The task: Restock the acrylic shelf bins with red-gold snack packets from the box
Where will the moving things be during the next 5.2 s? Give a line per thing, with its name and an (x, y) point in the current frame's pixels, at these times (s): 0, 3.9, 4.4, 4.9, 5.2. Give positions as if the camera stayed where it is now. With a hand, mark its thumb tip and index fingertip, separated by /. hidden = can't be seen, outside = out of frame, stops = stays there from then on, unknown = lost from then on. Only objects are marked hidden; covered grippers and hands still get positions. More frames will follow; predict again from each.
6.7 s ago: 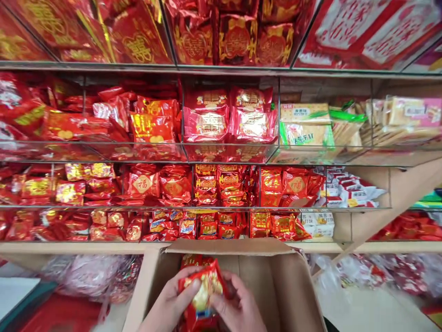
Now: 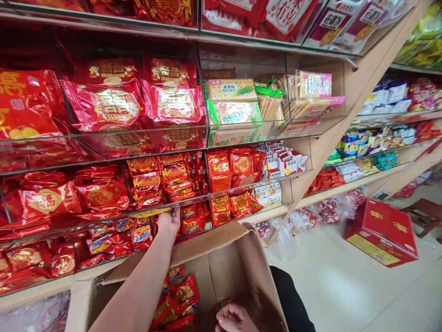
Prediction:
right hand: (217, 314)/(221, 323) (221, 305)/(221, 316) (220, 308)/(222, 316) (221, 318)/(224, 323) (220, 317)/(222, 323)

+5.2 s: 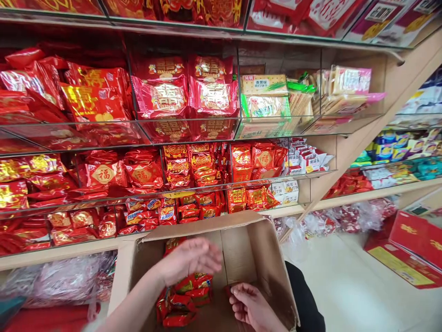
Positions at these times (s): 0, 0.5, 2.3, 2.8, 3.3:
red-gold snack packet: (202, 278) (203, 271) (211, 201) hidden hidden
left hand: (211, 243)/(217, 244) (208, 298)/(212, 290) (209, 196)/(209, 193) (202, 179)/(204, 179) (202, 175)/(207, 175)
right hand: (234, 287)/(235, 293) (235, 287)/(236, 293) (233, 316)/(227, 307) unknown

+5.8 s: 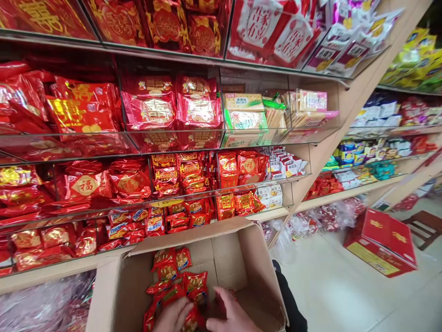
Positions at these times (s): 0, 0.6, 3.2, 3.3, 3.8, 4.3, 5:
red-gold snack packet: (195, 281) (217, 294) hidden hidden hidden hidden hidden
red-gold snack packet: hidden hidden (196, 282) (196, 282) (196, 282) (197, 286) (219, 299)
left hand: (194, 305)/(192, 316) (210, 288)/(211, 277) (186, 194)/(188, 188) (188, 196)/(189, 189) (202, 232)/(205, 229) (197, 318)/(203, 305) (210, 293)/(213, 291)
right hand: (212, 328)/(212, 291) (227, 274)/(223, 283) (226, 290)/(228, 300) (227, 290)/(228, 299) (227, 296)/(228, 302) (226, 301)/(227, 304) (227, 300)/(226, 298)

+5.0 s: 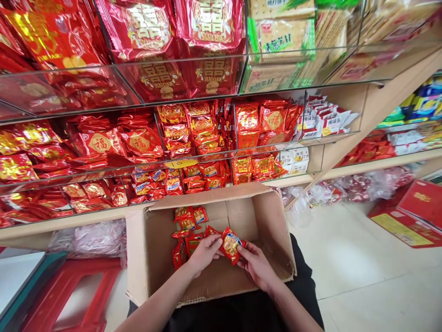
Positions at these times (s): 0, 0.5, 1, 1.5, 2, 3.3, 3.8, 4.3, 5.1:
red-gold snack packet: (231, 245) (229, 242) (218, 175) hidden hidden hidden hidden hidden hidden
left hand: (223, 241)/(226, 239) (234, 248)/(229, 240) (217, 177)/(215, 174) (216, 159)/(217, 155) (213, 155)/(216, 151) unknown
right hand: (239, 248)/(238, 246) (243, 247)/(240, 247) (241, 245)/(240, 247) (241, 240)/(241, 245) (242, 239)/(241, 244) (242, 239)/(241, 244) (240, 240)/(241, 244) (239, 240)/(240, 244) (239, 245)/(240, 247)

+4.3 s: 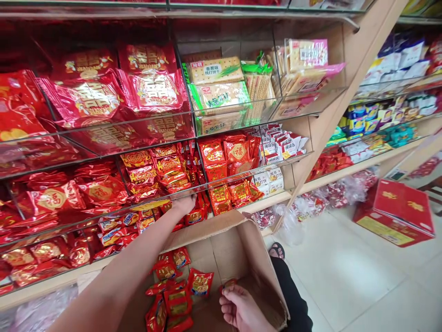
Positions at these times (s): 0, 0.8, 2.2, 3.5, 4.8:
red-gold snack packet: (200, 282) (204, 287) (191, 239) hidden hidden
right hand: (223, 289)/(227, 293) (224, 295)/(226, 296) (232, 286)/(229, 290) (229, 290)/(229, 291) (228, 290)/(229, 292)

